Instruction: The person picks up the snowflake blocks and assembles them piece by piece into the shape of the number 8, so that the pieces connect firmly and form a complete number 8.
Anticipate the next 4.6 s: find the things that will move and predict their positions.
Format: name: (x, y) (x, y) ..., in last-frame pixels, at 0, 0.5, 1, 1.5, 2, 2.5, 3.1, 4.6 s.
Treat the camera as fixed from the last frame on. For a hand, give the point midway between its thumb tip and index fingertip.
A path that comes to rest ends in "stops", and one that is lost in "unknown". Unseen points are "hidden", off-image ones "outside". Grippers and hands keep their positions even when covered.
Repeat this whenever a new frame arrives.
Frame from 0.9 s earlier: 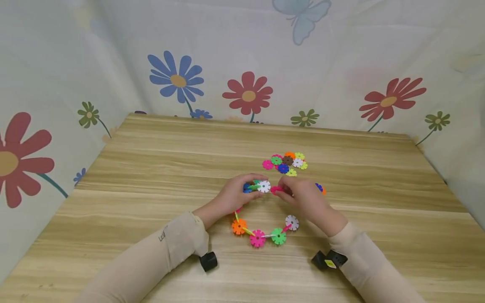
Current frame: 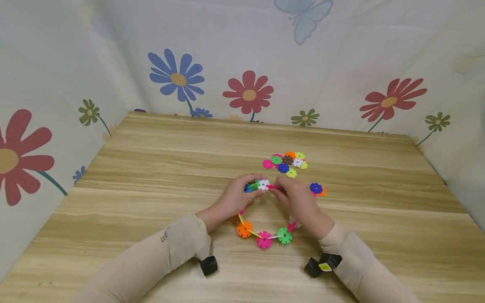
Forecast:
magenta snowflake block: (272, 187) (272, 184) (269, 188) (267, 186) (261, 184) (261, 185) (261, 186) hidden
light green snowflake block: (300, 205) (300, 205) (300, 205) (300, 205) (300, 205) (300, 205) (302, 199) (268, 187)
right hand: (268, 190) (267, 185) (264, 187) (268, 184) (288, 184) (295, 203) (296, 199) (264, 184)

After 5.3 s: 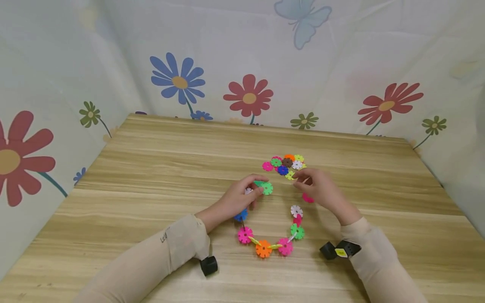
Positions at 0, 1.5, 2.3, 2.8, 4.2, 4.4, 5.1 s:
multicolored snowflake block ring: (269, 220) (265, 219) (264, 217) (264, 218) (261, 213) stops
light green snowflake block: (267, 189) (259, 188) (258, 187) (260, 189) (250, 183) stops
magenta snowflake block: (308, 198) (305, 193) (273, 189) (270, 190) (263, 186) stops
right hand: (288, 180) (300, 188) (272, 190) (268, 191) (273, 191) (270, 190) (267, 192)

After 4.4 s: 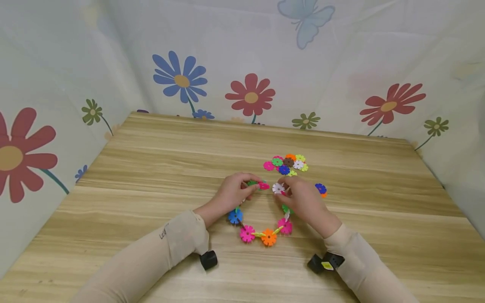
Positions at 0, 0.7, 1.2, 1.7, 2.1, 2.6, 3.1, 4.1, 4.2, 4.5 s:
multicolored snowflake block ring: (261, 212) (261, 213) (261, 213) (262, 214) (259, 215) (254, 215) (249, 207) (247, 194) stops
light green snowflake block: (252, 183) (252, 186) (251, 187) (250, 188) (249, 187) (249, 185) (244, 179) (238, 175) stops
magenta snowflake block: (264, 186) (264, 189) (263, 189) (264, 190) (263, 191) (262, 191) (255, 182) (244, 173) stops
dark green snowflake block: hidden (262, 182) (262, 182) (262, 182) (262, 182) (262, 182) (269, 183) (282, 184) (282, 186) (281, 189)
left hand: (256, 184) (257, 187) (257, 188) (258, 189) (256, 189) (255, 189) (249, 181) (238, 167) (240, 167) (256, 183)
right hand: (271, 190) (268, 192) (265, 192) (264, 191) (270, 182) (258, 182) (262, 181) (279, 185) (279, 186) (278, 190)

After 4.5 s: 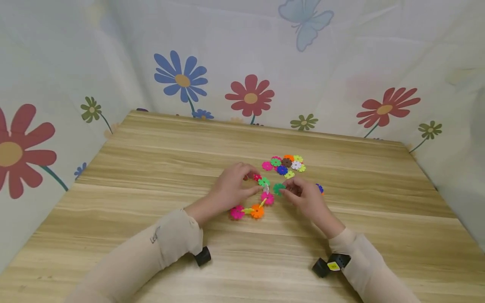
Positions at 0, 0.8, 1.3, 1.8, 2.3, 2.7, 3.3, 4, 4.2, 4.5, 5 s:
dark green snowflake block: (279, 189) (271, 202) (268, 205) (268, 207) (268, 205) (268, 204) (267, 203) (267, 206) (269, 207) (270, 208) (267, 203)
left hand: (255, 182) (254, 209) (253, 207) (255, 207) (254, 207) (255, 204) (256, 204) (266, 202) (264, 205) (263, 205) (260, 201)
right hand: (276, 190) (268, 202) (265, 205) (264, 206) (264, 206) (264, 205) (262, 206) (264, 205) (269, 205) (285, 192) (310, 189)

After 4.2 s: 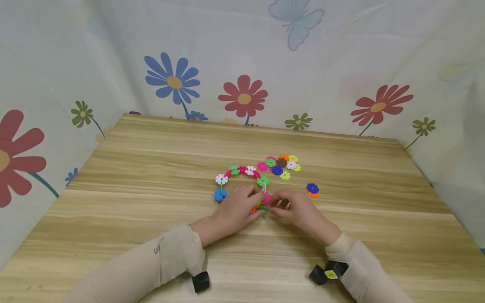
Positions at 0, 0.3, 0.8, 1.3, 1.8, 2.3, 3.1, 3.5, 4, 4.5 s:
dark blue snowflake block: (312, 188) (312, 188) (312, 187) (311, 186) (306, 186) (276, 202) (267, 204) (266, 203) stops
right hand: (264, 206) (280, 193) (306, 188) (305, 185) (301, 184) (273, 198) (265, 200) stops

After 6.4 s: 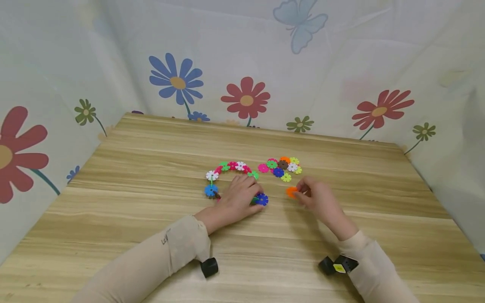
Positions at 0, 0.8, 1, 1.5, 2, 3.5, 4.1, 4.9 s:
orange snowflake block: (292, 193) (271, 202) (270, 200) (268, 199) (267, 204) stops
bright pink snowflake block: (264, 168) (264, 168) (264, 168) (264, 168) (264, 168) (263, 169) (266, 171) (278, 197)
right hand: (289, 193) (269, 205) (268, 204) (266, 202) (272, 198) (258, 168) (262, 168) (274, 194)

